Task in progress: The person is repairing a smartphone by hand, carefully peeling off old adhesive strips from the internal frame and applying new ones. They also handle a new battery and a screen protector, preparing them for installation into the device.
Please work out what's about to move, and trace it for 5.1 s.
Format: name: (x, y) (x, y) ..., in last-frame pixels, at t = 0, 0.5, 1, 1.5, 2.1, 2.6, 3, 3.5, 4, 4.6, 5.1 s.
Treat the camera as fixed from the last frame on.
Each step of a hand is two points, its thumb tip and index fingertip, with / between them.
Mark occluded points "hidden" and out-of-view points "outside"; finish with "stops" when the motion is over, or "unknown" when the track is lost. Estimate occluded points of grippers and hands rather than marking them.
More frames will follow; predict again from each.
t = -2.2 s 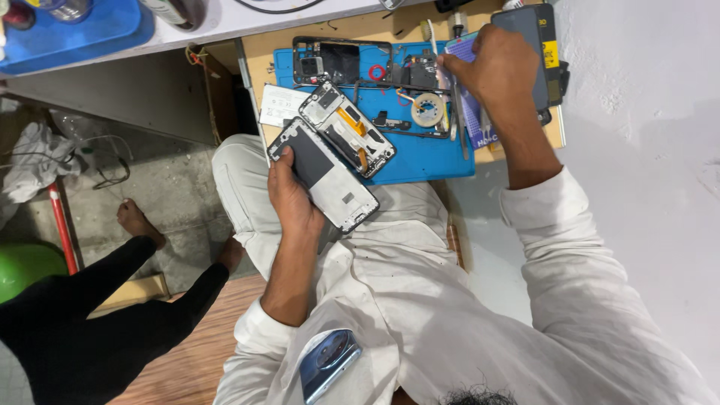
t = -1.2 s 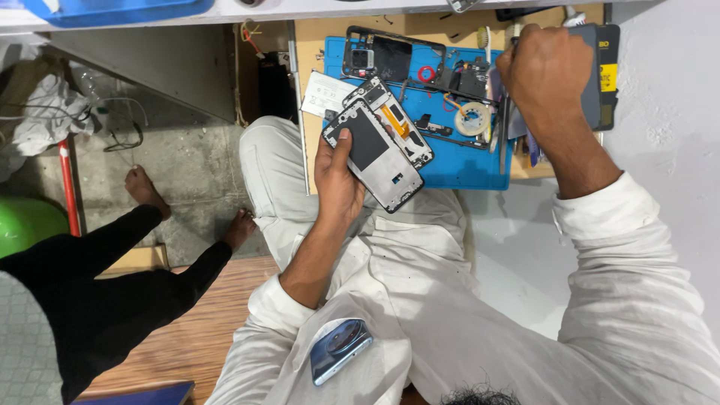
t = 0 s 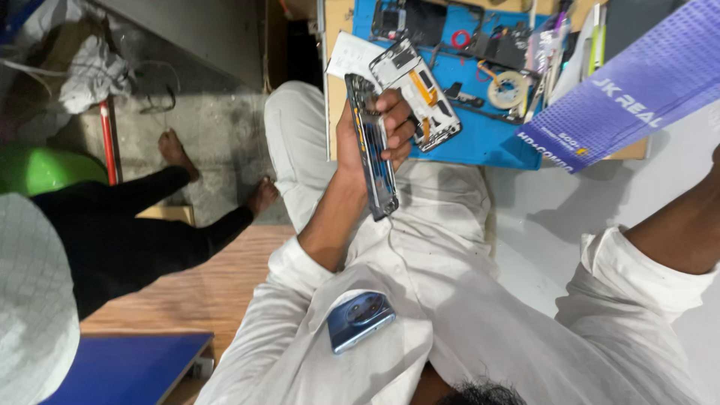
phone mid-frame with circuit board: (370, 146) (367, 138) (398, 159) (429, 169) (433, 180) (421, 137) (381, 145) (383, 145) (380, 126) (371, 125) (394, 136)
purple JK REAL bubble sleeve: (624, 96) (565, 94) (526, 99) (507, 113) (520, 133) (457, 55) stops
black replacement phone screen: (607, 22) (591, 19) (576, 15) (554, 46) (624, 57) (713, 132) (528, 240) (473, 264) (589, 201) (548, 181) (493, 155)
left hand: (359, 95)/(376, 114) (379, 93)/(390, 108) (412, 107)/(422, 130) (408, 120)/(435, 121) (435, 138)/(435, 136) (405, 81)/(419, 82) (354, 88)/(387, 92) (342, 90)/(385, 89) (316, 85)/(370, 62) (292, 98)/(363, 65) (328, 118)/(387, 90)
right hand: (694, 88)/(675, 90) (645, 81)/(627, 81) (621, 26)/(605, 45) (586, 58)/(577, 69) (705, 43)/(686, 48) outside (557, 171)/(520, 168) (478, 272)/(445, 205) (612, 218)/(560, 154) (507, 221)/(593, 122) (451, 189)/(525, 103)

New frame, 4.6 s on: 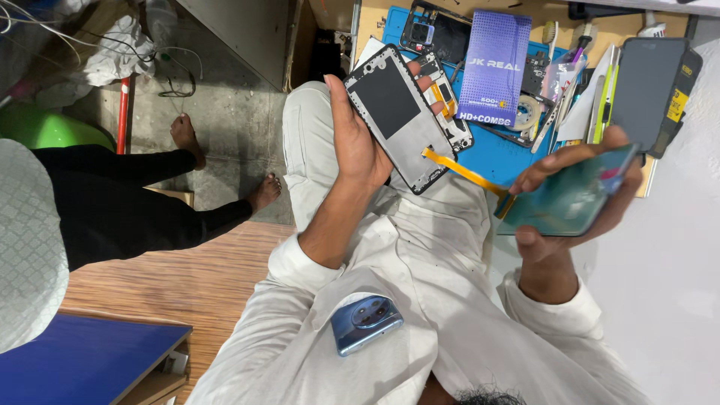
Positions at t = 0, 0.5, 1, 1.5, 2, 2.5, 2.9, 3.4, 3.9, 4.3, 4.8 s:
phone mid-frame with circuit board: (398, 119) (421, 132) (390, 127) hidden hidden hidden hidden hidden hidden (412, 123) (409, 140)
black replacement phone screen: (568, 194) (516, 163) (425, 130) (408, 120) (396, 110) (395, 108) (405, 116) (401, 118) (400, 118) (420, 178) (418, 193)
left hand: (325, 81)/(399, 60) (360, 105)/(420, 87) (358, 102)/(408, 86) (354, 107)/(413, 84) (318, 76)/(383, 48) (310, 81)/(376, 47) (374, 96)/(364, 94) (350, 85)/(352, 89) (351, 97)/(348, 103) (407, 151)/(394, 142) (413, 160)/(401, 152)
right hand: (523, 228)/(619, 143) (470, 191)/(554, 118) (387, 164)/(441, 94) (382, 168)/(421, 106) (491, 113)/(482, 83) (430, 156)/(439, 128) (437, 164)/(447, 141) (454, 171)/(454, 144) (456, 160)/(455, 151) (431, 140)/(437, 95) (427, 151)/(423, 136)

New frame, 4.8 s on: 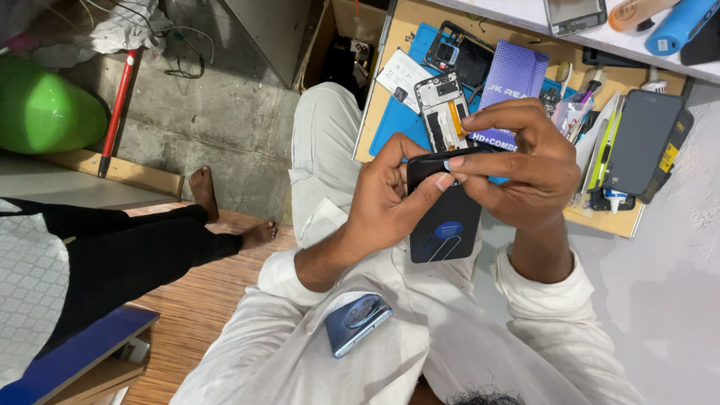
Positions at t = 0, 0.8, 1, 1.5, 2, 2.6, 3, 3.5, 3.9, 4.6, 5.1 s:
phone mid-frame with circuit board: (441, 159) (458, 164) (458, 165) (457, 164) (457, 161) (455, 161) (455, 163) (456, 166) hidden hidden hidden
black replacement phone screen: (443, 211) (451, 206) (451, 214) (450, 221) (449, 223) (447, 226) (447, 225) (448, 223) (419, 172) (386, 128) (384, 114)
left hand: (442, 179)/(430, 169) (449, 189)/(438, 180) (448, 190)/(438, 179) (446, 188)/(439, 177) (446, 185)/(438, 174) (447, 184)/(438, 173) (446, 187)/(435, 175) (448, 188)/(435, 178) (404, 141)/(395, 132) (337, 99)/(338, 98) (335, 90)/(339, 91)
right hand: (457, 172)/(460, 158) (462, 186)/(470, 175) (459, 186)/(467, 175) (453, 191)/(463, 174) (455, 189)/(464, 170) (455, 189)/(463, 170) (454, 190)/(463, 173) (455, 194)/(466, 175) (471, 187)/(487, 134) (429, 178)/(436, 186) (405, 174)/(438, 121)

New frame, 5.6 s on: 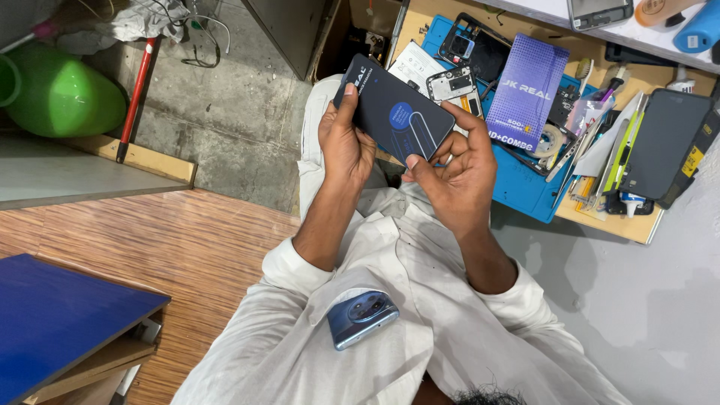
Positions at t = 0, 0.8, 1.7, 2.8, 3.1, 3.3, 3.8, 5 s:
phone mid-frame with circuit board: hidden (370, 136) (384, 138) (385, 136) (384, 136) (384, 136) (380, 136) (397, 153)
purple JK REAL bubble sleeve: (526, 92) (526, 92) (526, 92) (526, 92) (526, 92) (526, 92) (526, 92) (565, 89)
left hand: (348, 89)/(357, 84) (290, 93)/(375, 55) (350, 127)/(408, 81) (355, 128)/(410, 83) (357, 126)/(411, 83) (355, 127)/(408, 83) (352, 135)/(399, 88) (346, 111)/(398, 93)
right hand: (412, 156)/(445, 104) (399, 193)/(382, 195) (389, 151)/(390, 133) (393, 152)/(390, 132) (391, 153)/(389, 134) (390, 154)/(388, 134) (388, 166)/(381, 149) (555, 146)/(560, 127)

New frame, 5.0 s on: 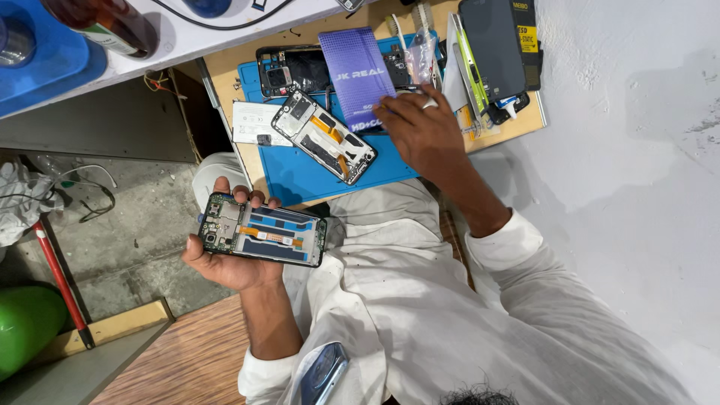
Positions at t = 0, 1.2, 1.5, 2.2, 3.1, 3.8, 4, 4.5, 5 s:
phone mid-frame with circuit board: (262, 231) (254, 243) (250, 254) (240, 254) (253, 226) (237, 196) (225, 202) (263, 192) (273, 202)
purple JK REAL bubble sleeve: (359, 78) (449, 81) stops
left hand: (185, 239)/(224, 186) (176, 253)/(211, 193) (167, 273)/(198, 210) (194, 274)/(203, 218) (214, 229)/(236, 195) (187, 208)/(215, 166) (200, 214)/(219, 169) (215, 196)/(248, 152) (228, 214)/(261, 161)
right hand: (388, 124)/(378, 109) (364, 192)/(357, 168) (297, 241)/(294, 241) (276, 238)/(277, 237) (288, 221)/(291, 225) (278, 173)/(279, 165) (250, 299)/(222, 298) (394, 177)/(376, 172) (400, 165)/(392, 161)

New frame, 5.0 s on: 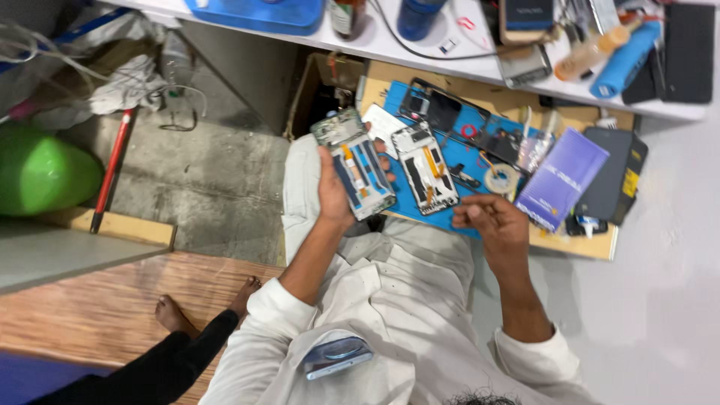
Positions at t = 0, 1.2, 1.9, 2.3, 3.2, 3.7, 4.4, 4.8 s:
purple JK REAL bubble sleeve: (561, 179) (599, 171) (628, 180) (610, 175) (622, 171) stops
left hand: (316, 146)/(368, 126) (327, 149)/(371, 137) (486, 205)/(487, 191) (477, 195)/(467, 178) (330, 148)/(380, 137) (321, 154)/(370, 140) stops
right hand: (473, 207)/(466, 200) (570, 200)/(605, 196) (582, 211)/(600, 206) (569, 214)/(609, 196) (531, 195)/(551, 186) (501, 195)/(517, 188) (510, 200)/(538, 183) (499, 193)/(518, 188)

